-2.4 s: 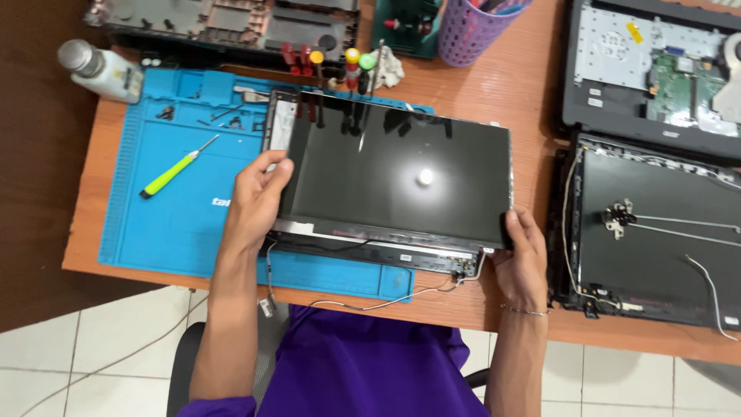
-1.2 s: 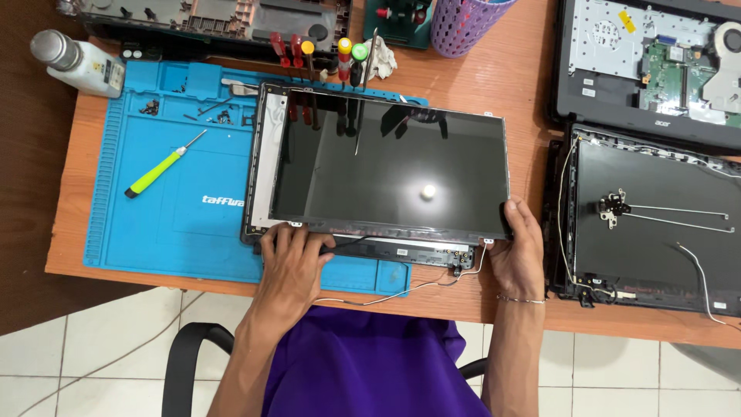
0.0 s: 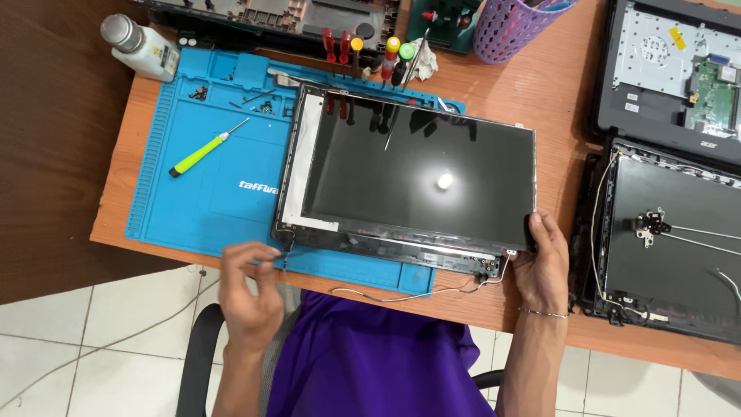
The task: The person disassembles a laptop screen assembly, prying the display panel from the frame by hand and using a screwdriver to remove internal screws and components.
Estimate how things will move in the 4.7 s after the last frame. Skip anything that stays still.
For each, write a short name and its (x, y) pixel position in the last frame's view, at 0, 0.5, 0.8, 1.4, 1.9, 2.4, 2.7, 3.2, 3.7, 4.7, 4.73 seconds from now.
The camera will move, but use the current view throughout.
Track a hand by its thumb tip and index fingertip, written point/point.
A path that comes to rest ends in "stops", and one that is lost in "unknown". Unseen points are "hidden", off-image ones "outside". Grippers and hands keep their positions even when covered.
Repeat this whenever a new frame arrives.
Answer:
black display cable with grey lead: (272, 259) (260, 208) (207, 210) (236, 202) (262, 228) (274, 243) (271, 250) (282, 276) (288, 277) (274, 274) (273, 273)
left hand: (271, 256)/(266, 256) (255, 210)/(254, 206) (203, 206)/(201, 203) (233, 196)/(233, 194) (280, 228)/(269, 237) (281, 239)/(271, 243) (275, 241)/(273, 239) (273, 242)/(272, 237) (282, 236)/(280, 234) (278, 225)/(277, 225) (278, 225)/(277, 225)
right hand: (537, 214)/(522, 211) (533, 215)/(518, 212) (534, 218)/(521, 213) (524, 220)/(517, 214) (516, 223)/(522, 216) (518, 220)/(530, 223) (516, 220)/(526, 219) (378, 216)/(376, 195) (330, 215)/(298, 204) (315, 209)/(289, 202) (316, 211)/(290, 201)

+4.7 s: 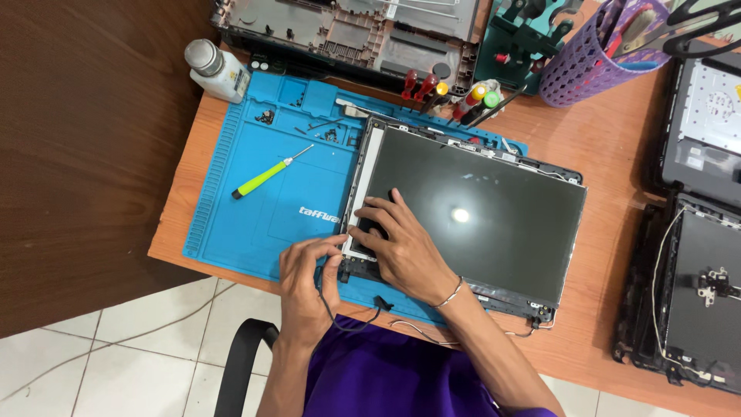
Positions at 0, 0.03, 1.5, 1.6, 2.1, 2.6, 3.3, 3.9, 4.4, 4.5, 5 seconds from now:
black display cable with grey lead: (323, 298) (323, 298) (319, 282) (323, 283) (318, 281) (313, 277) (312, 269) (298, 265) (299, 264) (299, 265) (307, 263)
left hand: (339, 254)/(337, 253) (339, 254)/(337, 253) (341, 237)/(340, 235) (347, 239)/(346, 236) (344, 241)/(340, 240) (338, 237)/(337, 235) (332, 229)/(331, 227) (322, 238)/(317, 236) (322, 237)/(317, 235) (322, 237)/(318, 236) (329, 234)/(327, 231)
right hand: (373, 239)/(349, 230) (374, 241)/(350, 229) (368, 226)/(360, 191) (369, 224)/(363, 190) (361, 216)/(359, 171) (359, 199)/(371, 160) (374, 185)/(388, 143) (361, 173)/(376, 124) (358, 186)/(365, 141) (357, 185)/(366, 138) (382, 182)/(399, 133)

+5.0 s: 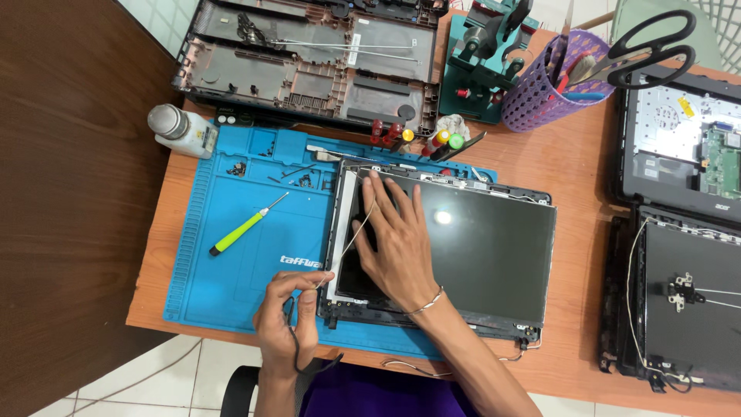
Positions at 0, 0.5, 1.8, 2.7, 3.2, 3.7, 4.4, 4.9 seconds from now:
black display cable with grey lead: (292, 320) (303, 318) (311, 317) (301, 308) (334, 305) (335, 308) (338, 301) (344, 299)
left hand: (311, 286)/(309, 283) (323, 285)/(322, 283) (330, 281)/(331, 278) (318, 268)/(318, 263) (325, 267)/(343, 224) (350, 177)/(347, 178) (346, 176)/(348, 172) (369, 171)/(371, 164)
right hand: (358, 226)/(368, 179) (365, 227)/(380, 169) (369, 210)/(387, 154) (344, 240)/(348, 175) (353, 246)/(346, 193) (396, 216)/(391, 187) (396, 212)/(397, 180) (400, 215)/(400, 189)

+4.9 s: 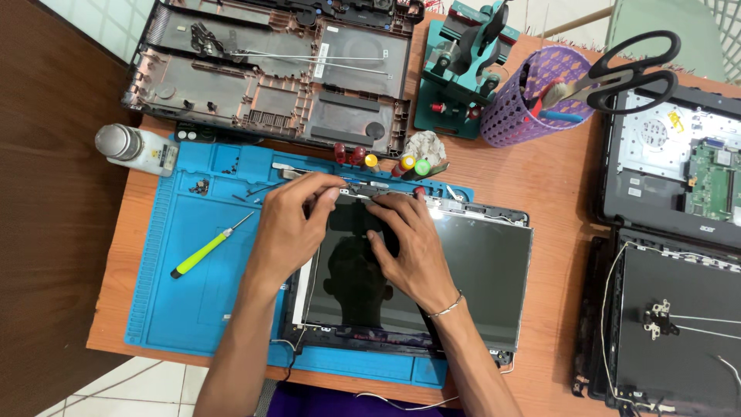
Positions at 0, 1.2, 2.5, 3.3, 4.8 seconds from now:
glossy laptop display panel: (419, 273) (421, 276) (415, 276) (409, 292) (412, 300)
black display cable with grey lead: (303, 328) (324, 332) outside stops
left hand: (335, 190)/(338, 182) (350, 199)/(351, 195) (302, 245)/(301, 241) (354, 275)/(343, 266) (305, 272)/(292, 255)
right hand: (370, 235)/(369, 208) (469, 246)/(468, 229) (516, 308)/(533, 282) (505, 322)/(515, 294) (512, 318)/(522, 287)

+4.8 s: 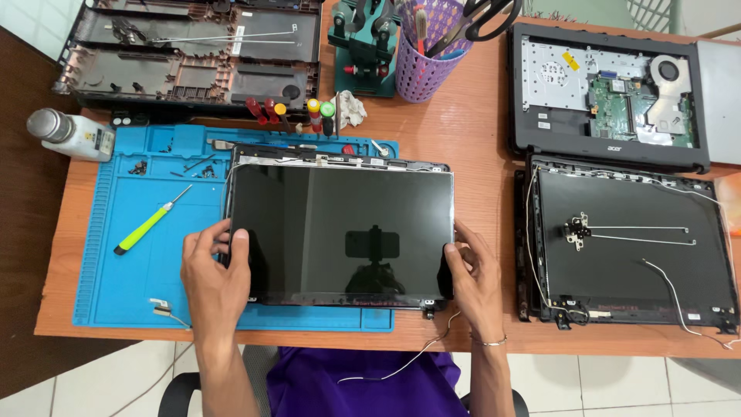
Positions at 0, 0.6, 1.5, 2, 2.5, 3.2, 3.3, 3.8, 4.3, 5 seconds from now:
glossy laptop display panel: (342, 236) (344, 237) (338, 221) stops
black display cable with grey lead: (185, 324) (185, 324) (185, 324) (185, 324) (185, 324) (189, 342) (189, 344) (191, 352) (183, 327) (354, 228)
white antenna wire: (431, 343) (431, 343) (431, 343) (431, 343) (431, 343) (431, 343) (431, 343) (446, 322) (413, 278) (374, 256)
left hand: (242, 232)/(230, 221) (236, 230)/(230, 222) (250, 222)/(219, 202) (278, 241)/(236, 212) (284, 246)/(241, 219) (197, 284)/(177, 272) (199, 285)/(183, 280) (236, 322)/(223, 323) (189, 325)/(189, 335) (372, 237)/(368, 230)
right hand: (447, 246)/(453, 218) (453, 247)/(458, 221) (444, 237)/(449, 208) (427, 261)/(447, 228) (424, 267)/(445, 235) (453, 262)/(464, 239) (455, 263)/(462, 244) (464, 261)/(469, 241) (421, 271)/(416, 253) (392, 250)/(383, 241)

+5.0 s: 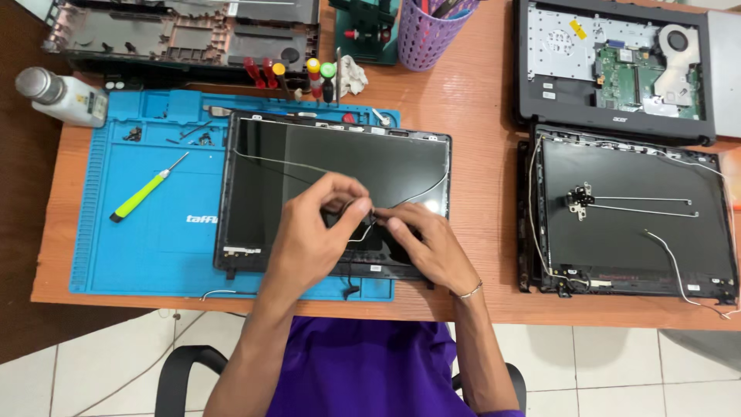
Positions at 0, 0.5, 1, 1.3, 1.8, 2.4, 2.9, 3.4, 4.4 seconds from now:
glossy laptop display panel: (337, 191) (337, 191) (337, 191) (337, 191) (337, 191) (337, 191) (337, 191) (336, 199) (331, 209)
black laptop lid frame: (335, 196) (335, 196) (335, 196) (335, 196) (335, 196) (335, 196) (335, 196) (335, 203) (329, 215)
black display cable with grey lead: (347, 185) (377, 163) (381, 161) (380, 170) (377, 179) (370, 178) (370, 207) stops
white antenna wire: (370, 226) (367, 230) (352, 207) (362, 200) (367, 198) (340, 210) (340, 228) stops
left hand: (367, 203)/(364, 196) (350, 224)/(340, 210) (285, 226)/(298, 214) (317, 192)/(338, 177) (349, 177)/(349, 173) (295, 199)/(298, 182) (221, 202)/(201, 183) (239, 201)/(221, 190) (228, 218)/(211, 205)
right hand: (388, 220)/(380, 211) (381, 213)/(387, 209) (413, 205)/(410, 178) (433, 206)/(413, 181) (405, 230)/(404, 193) (423, 206)/(394, 186) (436, 218)/(460, 187) (437, 253)/(458, 224) (428, 241)/(429, 226)

